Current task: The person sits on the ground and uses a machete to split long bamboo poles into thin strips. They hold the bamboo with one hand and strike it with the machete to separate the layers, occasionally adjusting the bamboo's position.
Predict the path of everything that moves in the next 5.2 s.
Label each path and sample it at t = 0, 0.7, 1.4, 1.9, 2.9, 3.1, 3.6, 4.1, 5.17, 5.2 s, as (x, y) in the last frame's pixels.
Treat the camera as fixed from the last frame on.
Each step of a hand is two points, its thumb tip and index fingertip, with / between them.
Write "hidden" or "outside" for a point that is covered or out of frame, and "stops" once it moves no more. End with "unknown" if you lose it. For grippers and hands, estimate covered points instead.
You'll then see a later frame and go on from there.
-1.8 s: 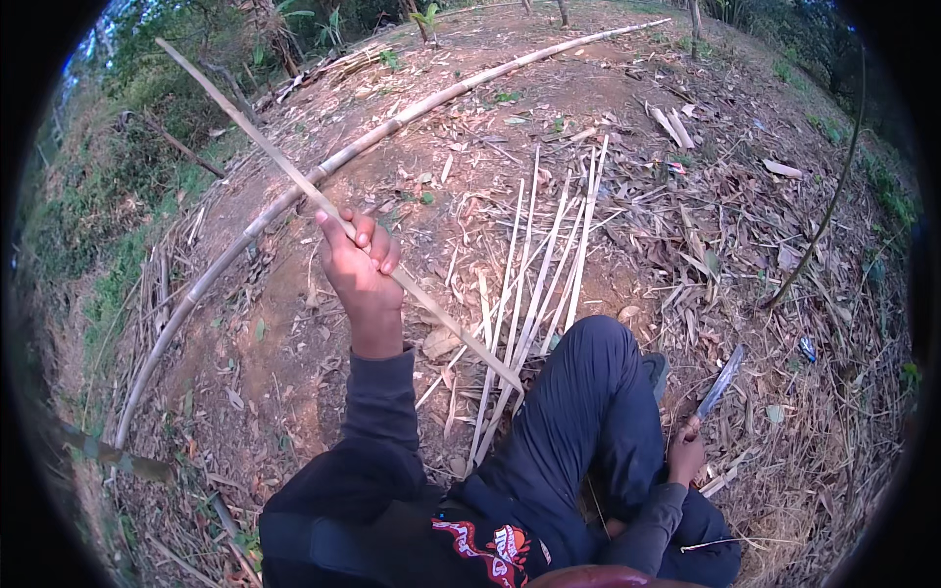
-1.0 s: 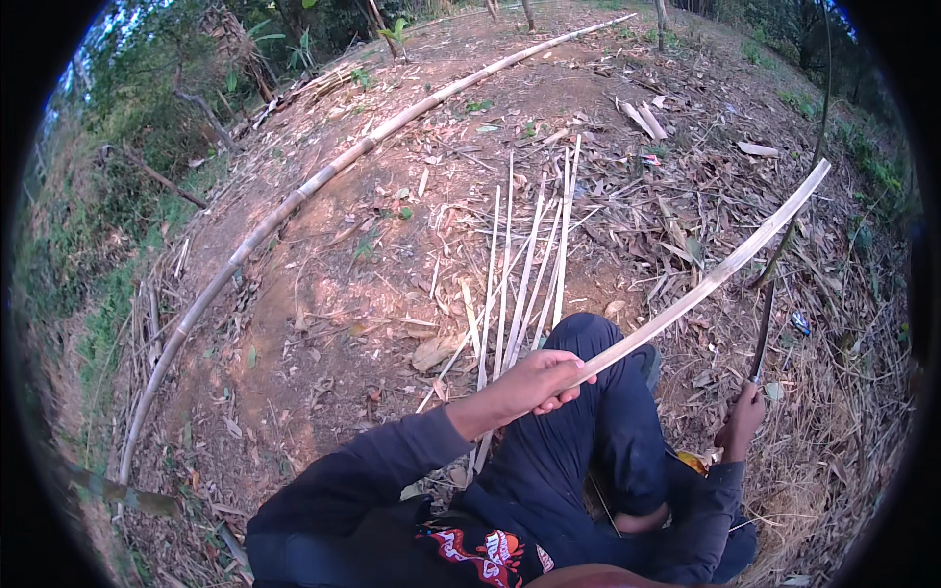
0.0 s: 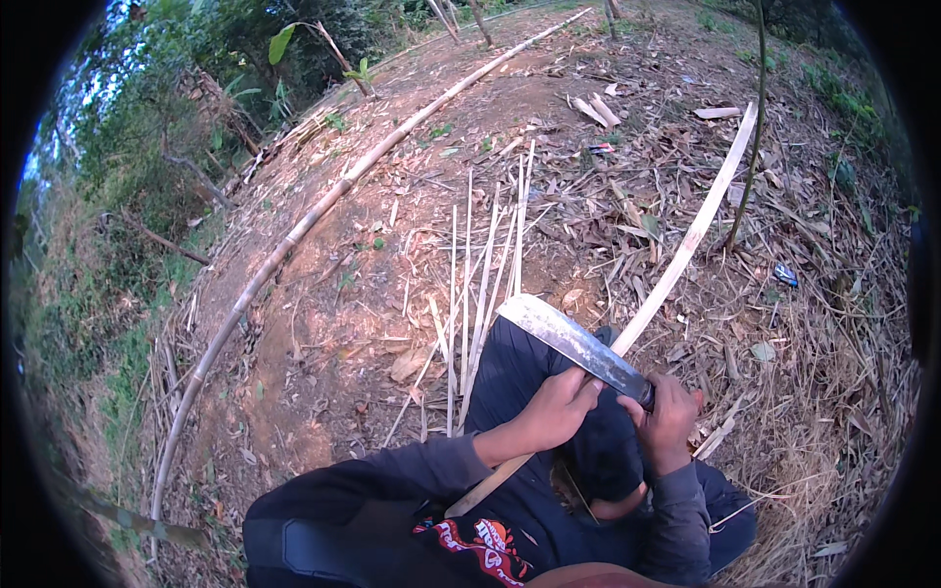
flat bamboo strip: (632, 332) (596, 382) (595, 380) (659, 370) (421, 161) (383, 214) (402, 281) (418, 224) (594, 366) (571, 377)
machete: (582, 348) (544, 380) (545, 364) (585, 393) (616, 322) (621, 320) (675, 309) (700, 307) (559, 372) (587, 342)
left hand: (600, 377)/(600, 385) (565, 422)/(566, 430) (562, 411)/(579, 418) (612, 416)/(609, 418) (533, 279)/(549, 287) (514, 313)/(533, 316) (297, 262)/(354, 228) (194, 148)/(257, 115) (361, 474)/(345, 460) (353, 474)/(342, 463)
right hand: (615, 400)/(651, 379) (564, 424)/(592, 422) (560, 414)/(590, 412) (611, 420)/(649, 393) (596, 387)/(606, 396) (600, 388)/(613, 403) (641, 369)/(661, 382) (667, 362)/(682, 369) (609, 409)/(630, 415) (617, 399)/(636, 408)

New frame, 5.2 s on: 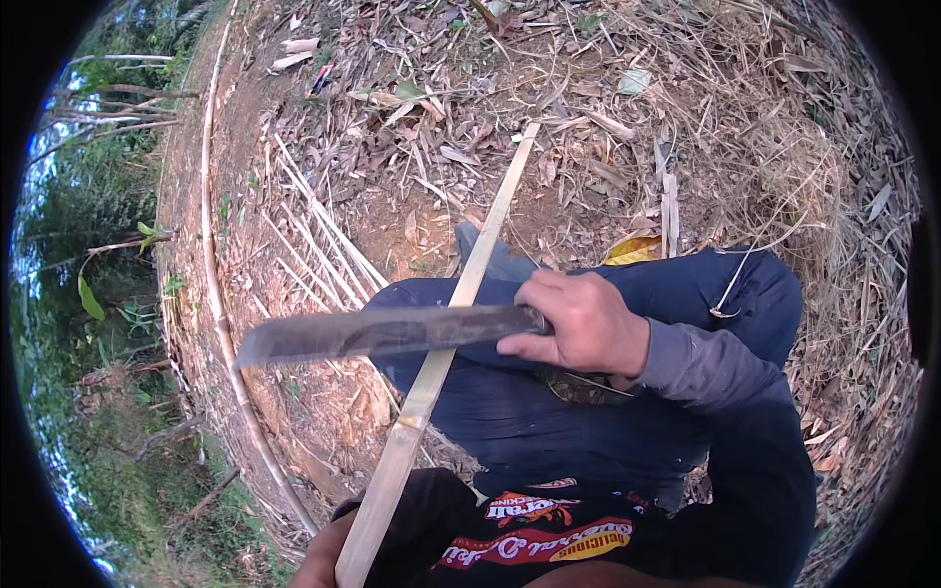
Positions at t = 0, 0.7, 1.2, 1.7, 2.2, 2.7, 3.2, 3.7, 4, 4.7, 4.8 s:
flat bamboo strip: (426, 385) (426, 365) (399, 363) (340, 360) (332, 291) (330, 271) (323, 281) (325, 286) (323, 299) (303, 283) (297, 273)
machete: (412, 328) (427, 270) (442, 240) (536, 162) (539, 116) (542, 114) (533, 132) (512, 137) (558, 117) (560, 128) (547, 128)
left hand: outside outside outside outside (170, 524)/(198, 471) (165, 481)/(198, 437) (179, 477)/(208, 428) (187, 474)/(216, 430) (188, 484)/(218, 441) (147, 523)/(173, 473) (137, 517)/(161, 471)
right hand: (497, 348)/(537, 317) (504, 297)/(534, 272) (507, 256)/(547, 248) (555, 186)/(589, 204) (561, 175)/(576, 145) (572, 162)/(583, 157) (573, 186)/(588, 181) (579, 179)/(589, 176) (583, 166)/(601, 169) (574, 185)/(586, 173) (566, 188)/(573, 172)

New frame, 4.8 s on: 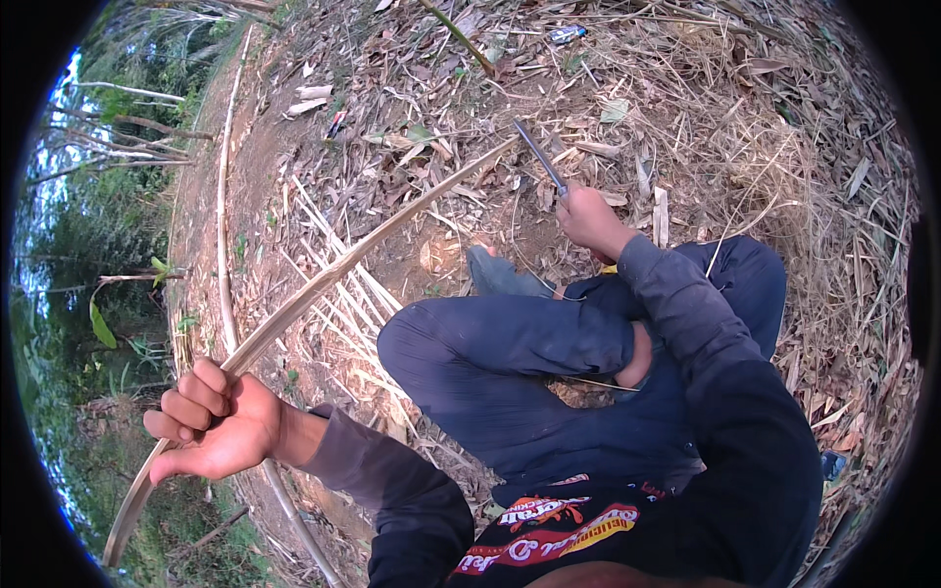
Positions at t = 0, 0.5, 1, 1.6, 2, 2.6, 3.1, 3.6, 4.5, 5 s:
flat bamboo strip: (338, 268) (338, 261) (335, 257) (351, 261) (336, 248) (336, 247) (339, 250) (338, 247) (326, 273) (365, 99)
machete: (543, 159) (534, 157) (509, 167) (533, 160) (504, 168) (508, 161) (488, 188) (475, 194) (522, 160) (585, 139)
left hand: (150, 481)/(188, 438) (153, 471)/(189, 429) (150, 446)/(186, 408) (165, 474)/(196, 430) (140, 444)/(177, 403) (147, 453)/(187, 408) stops
right hand: (563, 210)/(569, 196) (561, 196)/(578, 201) (554, 207)/(575, 208) (557, 197)/(577, 206) (542, 205)/(558, 209) (543, 204)/(562, 209) (544, 229)/(562, 223) (546, 210)/(565, 205) (551, 191)/(569, 195) (588, 171)/(606, 185)

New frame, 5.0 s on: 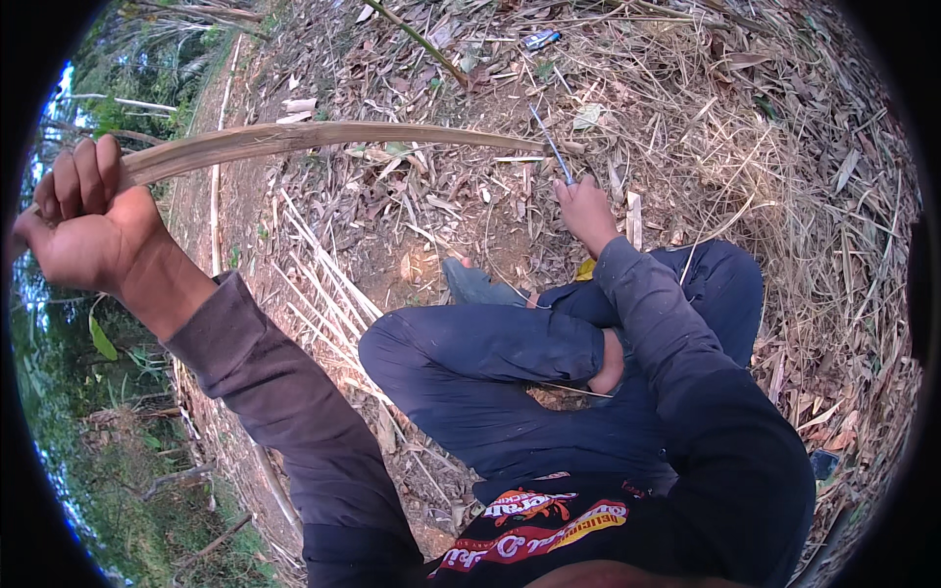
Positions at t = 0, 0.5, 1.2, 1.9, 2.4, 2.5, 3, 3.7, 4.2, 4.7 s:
flat bamboo strip: (324, 134) (316, 138) (222, 416) (209, 483) (197, 439) (198, 415) (361, 237) (369, 439) (352, 376) (330, 358)
machete: (554, 148) (558, 161) (514, 126) (699, 201) (672, 202) (681, 213) (579, 235) (587, 224) hidden (566, 230)
right hand: (557, 180)/(578, 193) (567, 194)/(583, 209) (551, 188)/(564, 181) (678, 236)/(660, 246) (660, 269)/(660, 280) (658, 271)/(655, 285) (587, 311)/(597, 309) (603, 331)/(601, 337) (691, 538)/(658, 444) (602, 318)/(596, 334)

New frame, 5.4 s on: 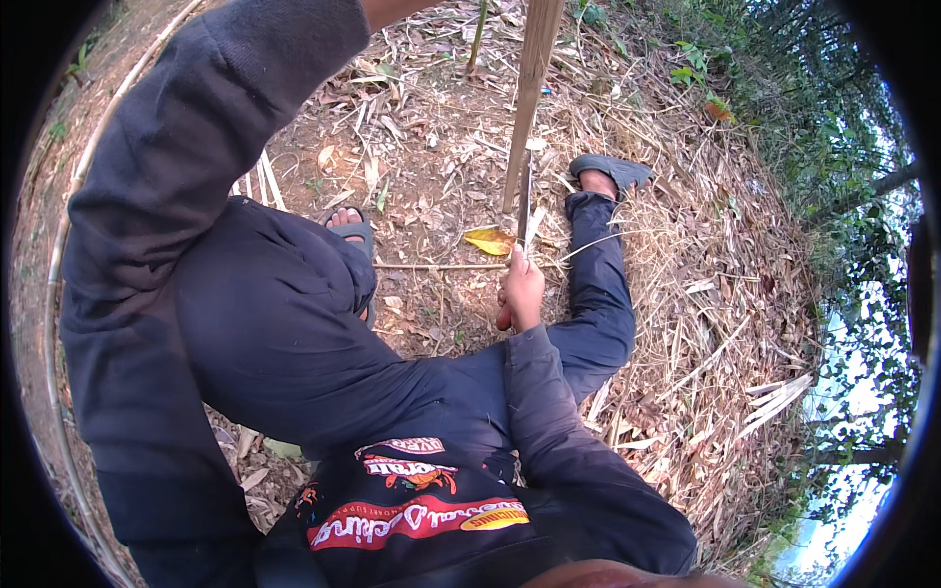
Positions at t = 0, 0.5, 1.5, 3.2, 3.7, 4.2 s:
flat bamboo strip: (534, 66) (544, 83) (541, 68) (557, 89) (549, 86) (542, 83)
machete: (525, 206) (554, 156) (535, 214) (547, 181) (537, 236) (769, 333)
right hand: (518, 249)/(510, 267) (526, 233)/(508, 245) (529, 262)/(514, 278) (537, 244)/(518, 261) (528, 263)/(511, 281) (697, 353)/(634, 265)

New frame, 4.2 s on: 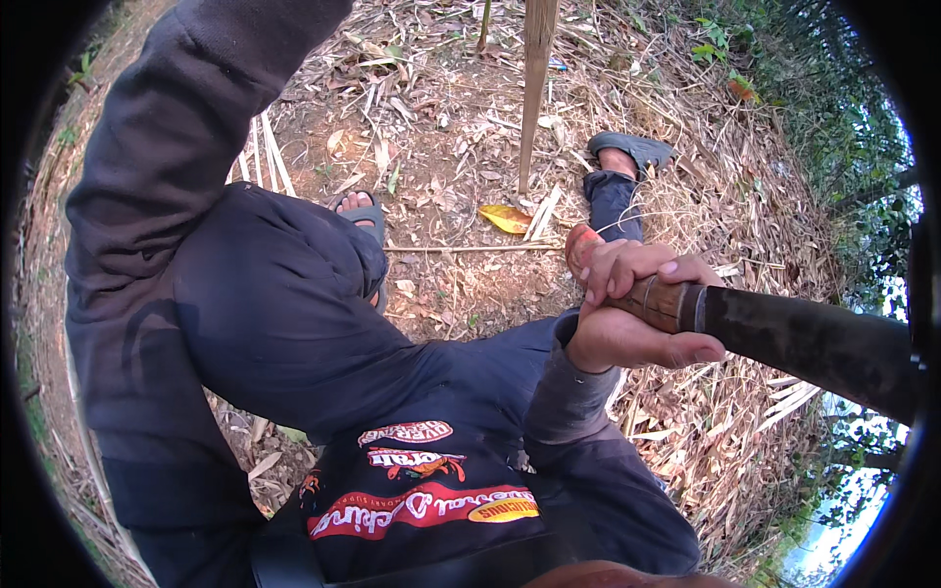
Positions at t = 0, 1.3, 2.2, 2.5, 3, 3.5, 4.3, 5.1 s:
flat bamboo strip: (538, 51) (576, 25) (534, 34) (530, 26) (531, 47) (556, 41) (543, 4) outside
machete: (794, 338) (649, 132) (800, 265) (541, 175) (786, 256) (561, 139) (542, 190) (532, 194)
right hand: (715, 354)/(651, 252) (612, 232)/(569, 235) (670, 290)/(609, 263) (531, 224)/(524, 251) (649, 266)/(597, 235) (549, 220)/(538, 245) (527, 230)/(522, 257) (509, 238)/(513, 252)

